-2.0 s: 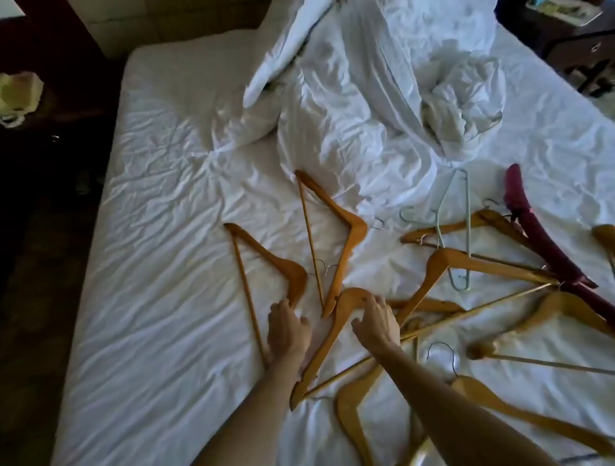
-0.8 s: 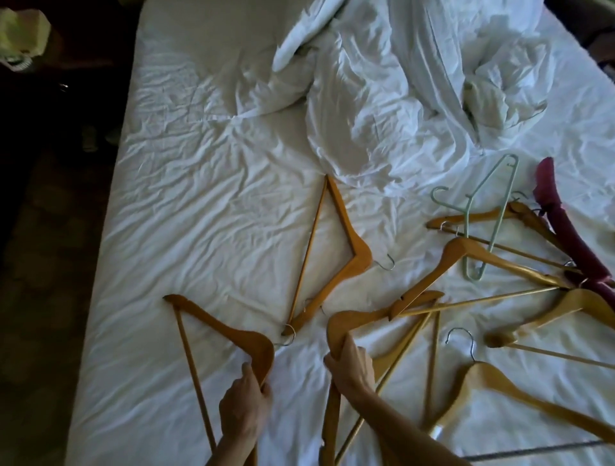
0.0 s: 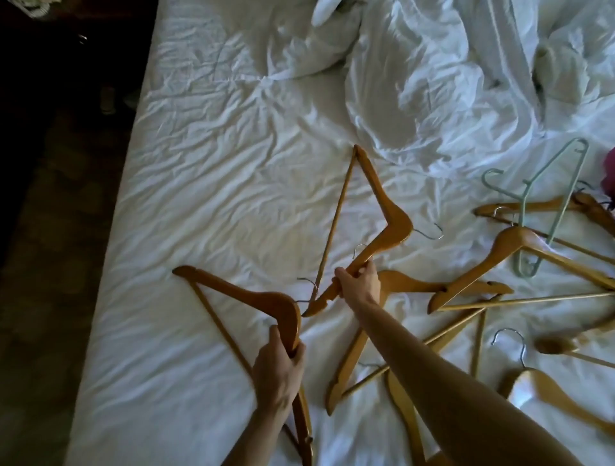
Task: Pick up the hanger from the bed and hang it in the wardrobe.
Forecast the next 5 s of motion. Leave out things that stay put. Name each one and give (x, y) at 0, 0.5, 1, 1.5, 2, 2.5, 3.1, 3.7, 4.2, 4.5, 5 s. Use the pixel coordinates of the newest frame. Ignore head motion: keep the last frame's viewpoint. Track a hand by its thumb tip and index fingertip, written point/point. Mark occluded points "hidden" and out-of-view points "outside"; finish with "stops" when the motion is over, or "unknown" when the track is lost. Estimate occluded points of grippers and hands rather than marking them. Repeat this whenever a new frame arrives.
dark wooden hanger: (279, 313) (277, 374) hidden hidden hidden hidden hidden hidden hidden hidden hidden
orange-brown wooden hanger: (389, 229) (354, 314) hidden hidden hidden hidden hidden hidden hidden hidden hidden
left hand: (303, 337)/(284, 330) (305, 375)/(291, 361) unknown
right hand: (339, 270)/(353, 264) (344, 367)/(352, 378) unknown

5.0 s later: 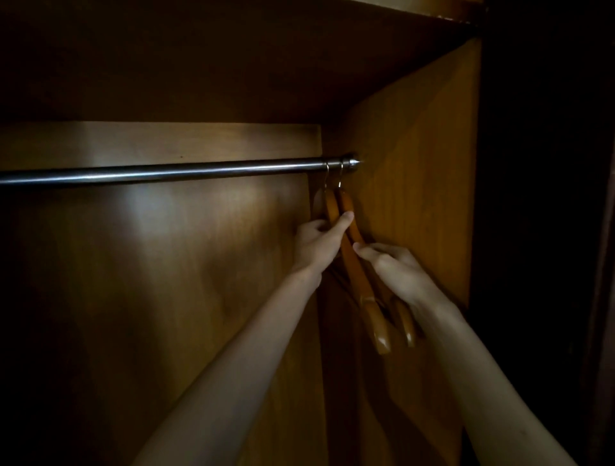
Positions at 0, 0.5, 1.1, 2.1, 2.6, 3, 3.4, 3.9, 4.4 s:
dark wooden hanger: (348, 255) (345, 225) stops
orange-brown wooden hanger: (367, 255) (436, 308) stops
left hand: (353, 212)/(352, 229) outside outside unknown
right hand: (356, 239)/(347, 248) outside unknown

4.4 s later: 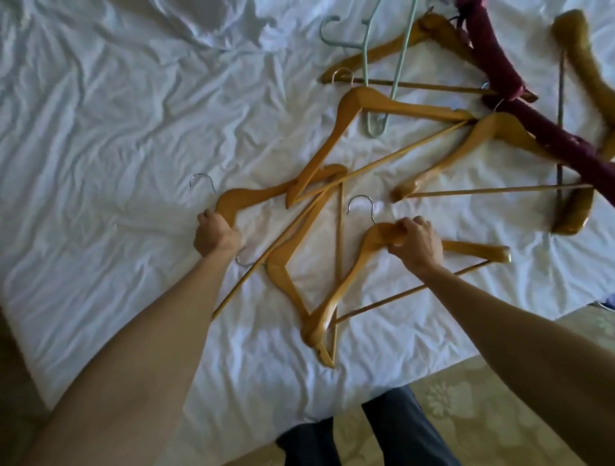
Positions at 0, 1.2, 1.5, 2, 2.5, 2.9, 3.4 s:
honey wooden hanger: (233, 206) (217, 274) (185, 299) (244, 325) outside hidden hidden
wide-shouldered wooden hanger: (386, 238) (324, 280) (380, 304) (296, 309) outside hidden hidden
left hand: (236, 226)/(212, 219) (247, 280)/(239, 294) (214, 307)/(204, 312) (257, 342)/(250, 346) unknown
right hand: (389, 250)/(399, 228) (332, 293)/(329, 289) (381, 329)/(375, 313) (285, 340)/(292, 308) unknown

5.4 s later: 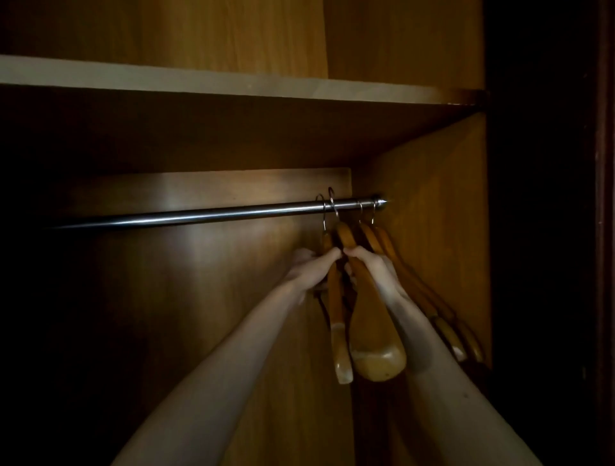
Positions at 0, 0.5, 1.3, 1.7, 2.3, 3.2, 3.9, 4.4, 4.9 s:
honey wooden hanger: (334, 293) (346, 287) hidden hidden hidden hidden hidden hidden hidden
left hand: (342, 249)/(340, 268) (351, 256)/(352, 271) outside outside unknown

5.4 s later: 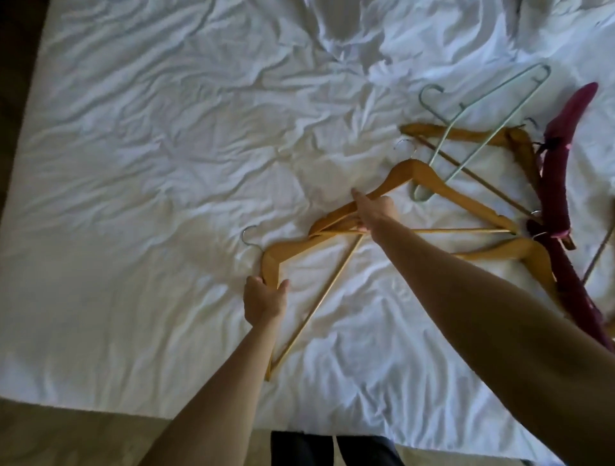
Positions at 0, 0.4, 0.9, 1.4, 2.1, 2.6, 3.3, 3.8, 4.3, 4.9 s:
pale wooden hanger: (276, 259) (271, 266) (261, 263) (238, 263) outside hidden hidden hidden hidden hidden
amber wooden hanger: (411, 174) (311, 164) (288, 163) (328, 191) outside hidden hidden hidden hidden hidden
left hand: (287, 279)/(265, 284) (281, 286)/(269, 292) (273, 286)/(257, 288) (255, 287)/(252, 303) outside unknown
right hand: (353, 188)/(361, 206) (257, 189)/(265, 198) (317, 195)/(327, 180) (324, 238)/(321, 225) outside unknown

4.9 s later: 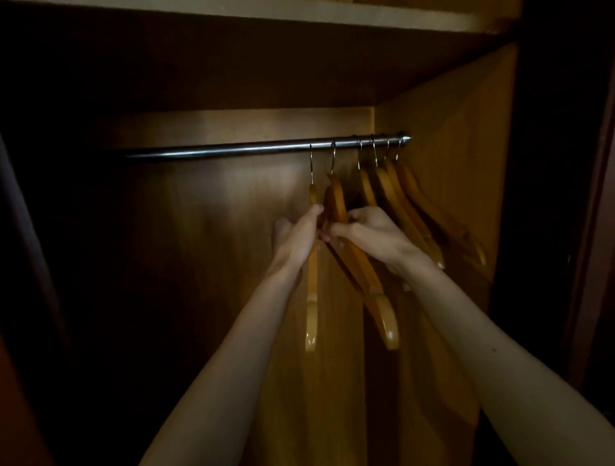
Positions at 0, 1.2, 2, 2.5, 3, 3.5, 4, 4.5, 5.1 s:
pale wooden hanger: (313, 250) (355, 226) (344, 245) hidden hidden hidden hidden hidden hidden
amber wooden hanger: (350, 245) (382, 217) (372, 236) hidden hidden hidden hidden hidden hidden
left hand: (319, 206)/(320, 222) (350, 185)/(355, 201) unknown
right hand: (328, 228)/(330, 236) (357, 192)/(360, 201) (393, 387)/(394, 378) outside unknown

